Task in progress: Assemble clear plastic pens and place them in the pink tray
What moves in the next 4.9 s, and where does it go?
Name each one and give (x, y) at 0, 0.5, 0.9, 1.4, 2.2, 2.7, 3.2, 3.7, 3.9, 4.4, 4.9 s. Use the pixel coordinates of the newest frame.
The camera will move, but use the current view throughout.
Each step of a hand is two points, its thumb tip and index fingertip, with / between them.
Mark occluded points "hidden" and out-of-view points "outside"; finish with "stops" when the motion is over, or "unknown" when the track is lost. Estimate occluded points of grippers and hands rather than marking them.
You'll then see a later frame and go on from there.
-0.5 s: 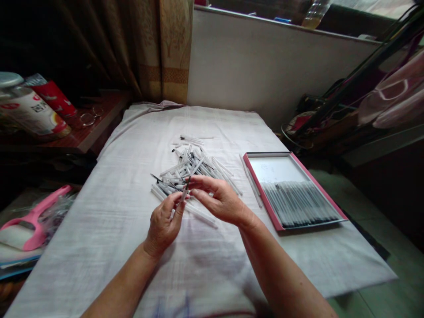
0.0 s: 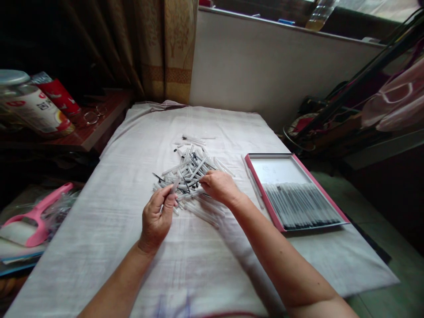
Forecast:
clear pen barrel: (170, 193) (180, 190) (190, 194) (191, 196) (197, 194) (197, 196) (198, 196) (198, 198) (200, 197) (206, 198) (203, 209)
small black pen end plug: hidden (196, 181) (202, 189) (202, 191) hidden hidden hidden hidden hidden hidden hidden
left hand: (173, 196)/(175, 187) (179, 196)/(182, 189) (185, 200)/(191, 193) (186, 202)/(193, 194) (190, 205)/(196, 197) (191, 206)/(197, 198) (191, 206)/(197, 199) (192, 207)/(198, 200) (192, 207)/(199, 201) (195, 210)/(201, 203) (197, 202)/(194, 200)
right hand: (203, 183)/(201, 185) (201, 183)/(197, 182) (203, 191)/(201, 186) (202, 195)/(200, 189) (206, 197)/(207, 203) (207, 201)/(207, 201) (209, 200)/(209, 205) (209, 201)/(209, 206) (210, 203)/(208, 204) (217, 198)/(215, 214) (220, 211)/(215, 223)

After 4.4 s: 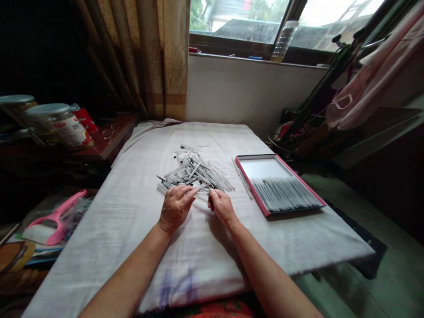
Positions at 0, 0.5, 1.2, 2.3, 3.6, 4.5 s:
clear pen barrel: (201, 188) (198, 196) (195, 189) (198, 188) (202, 201) (204, 203)
left hand: (193, 198)/(197, 192) (193, 188)/(191, 191) (177, 179)/(179, 185) (189, 191)/(192, 190) (197, 208)/(202, 202) (199, 209)/(205, 205)
right hand: (210, 187)/(210, 202) (212, 196)/(210, 208) (204, 186)/(203, 195) (207, 180)/(203, 180) (209, 199)/(204, 199) (206, 201)/(204, 202)

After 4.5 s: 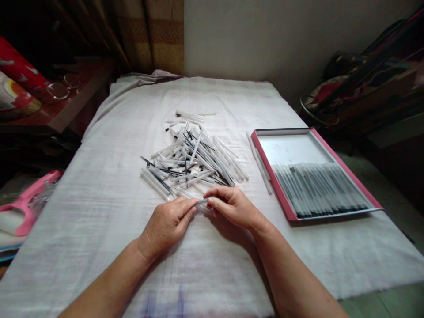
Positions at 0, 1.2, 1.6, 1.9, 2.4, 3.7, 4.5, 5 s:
clear pen barrel: (201, 202) (289, 168) (287, 182) hidden hidden hidden hidden hidden
clear pen barrel: hidden hidden hidden hidden hidden (162, 167) (174, 178) (176, 176)
black ink refill: hidden hidden hidden hidden hidden (182, 165) (202, 164) (183, 170)
left hand: (194, 211)/(203, 203) (191, 203)/(195, 201) (191, 204)/(195, 201) (185, 199)/(189, 197) (182, 198)/(185, 201) (161, 181)/(162, 176) (170, 187)/(172, 182) (170, 188)/(172, 181)
right hand: (204, 202)/(201, 202) (286, 165)/(284, 162) (284, 171)/(281, 169) (276, 161)/(271, 160) (232, 177)/(231, 177) (181, 165)/(186, 166) (215, 155)/(215, 158) (194, 173)/(189, 167)

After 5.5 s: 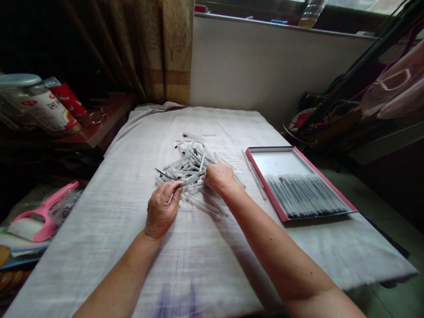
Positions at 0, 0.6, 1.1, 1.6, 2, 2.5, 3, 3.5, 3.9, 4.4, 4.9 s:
clear pen barrel: (187, 181) (200, 188) (206, 190) (205, 193) (206, 194) stops
small black pen end plug: (202, 178) (216, 181) (219, 188) (217, 190) hidden hidden hidden hidden hidden hidden hidden
left hand: (181, 189)/(183, 183) (191, 198)/(196, 190) (196, 201)/(200, 193) stops
right hand: (205, 177)/(208, 176) (217, 182)/(214, 181) (220, 187)/(218, 188) (218, 190)/(216, 190) (215, 190)/(215, 198) (217, 194)/(216, 196) (217, 194)/(216, 198) (216, 195)/(215, 195) (216, 196)/(215, 195) (216, 194)/(218, 204) (216, 193)/(216, 201)

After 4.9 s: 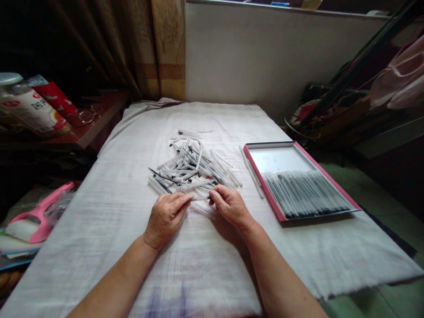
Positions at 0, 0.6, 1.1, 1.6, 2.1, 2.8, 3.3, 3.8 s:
clear pen barrel: (200, 198) (209, 182) (210, 181) (208, 182) (202, 186) (197, 187) (197, 190) (198, 195)
clear pen cap: hidden hidden hidden (171, 179) (174, 182) (176, 186) (179, 187) hidden
left hand: (188, 204)/(195, 196) (167, 182)/(169, 179) (173, 184)/(171, 184) (178, 178)/(176, 176) (175, 182)/(173, 183) (179, 183)/(177, 183) (185, 187)/(180, 186) (187, 190)/(184, 197)
right hand: (209, 193)/(209, 201) (225, 182)/(220, 182) (223, 184)/(219, 180) (222, 187)/(221, 184) (219, 189)/(216, 185) (215, 190)/(212, 187) (209, 197)/(204, 191) (209, 198)/(203, 196)

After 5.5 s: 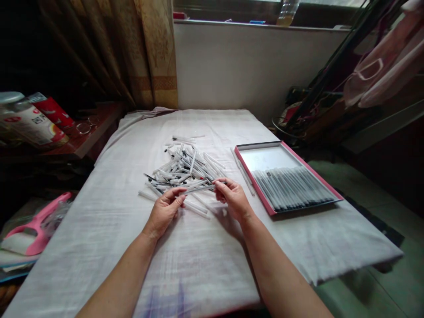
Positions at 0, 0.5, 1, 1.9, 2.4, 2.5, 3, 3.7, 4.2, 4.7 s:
clear pen barrel: (201, 186) (275, 173) (272, 187) hidden hidden hidden hidden hidden hidden hidden
clear pen barrel: hidden (192, 186) (194, 186) (176, 190) (179, 188) (179, 187) (191, 198) (191, 189) stops
black ink refill: hidden hidden hidden hidden hidden hidden hidden (209, 180) (222, 174) (219, 177)
left hand: (188, 196)/(186, 189) (190, 196)/(186, 188) (189, 196)/(186, 190) (168, 187)/(172, 195) (171, 187)/(173, 188) (172, 188)/(175, 188) (190, 203)/(195, 193) (187, 201)/(189, 189) (183, 198)/(188, 189) (182, 197)/(186, 187)
right hand: (213, 183)/(212, 185) (288, 179)/(288, 180) (279, 193)/(276, 191) (219, 184)/(217, 184) (220, 182)/(219, 183) (220, 181)/(219, 182) (197, 199)/(192, 195) (217, 184)/(218, 186) (224, 174)/(224, 174) (229, 169)/(227, 171)

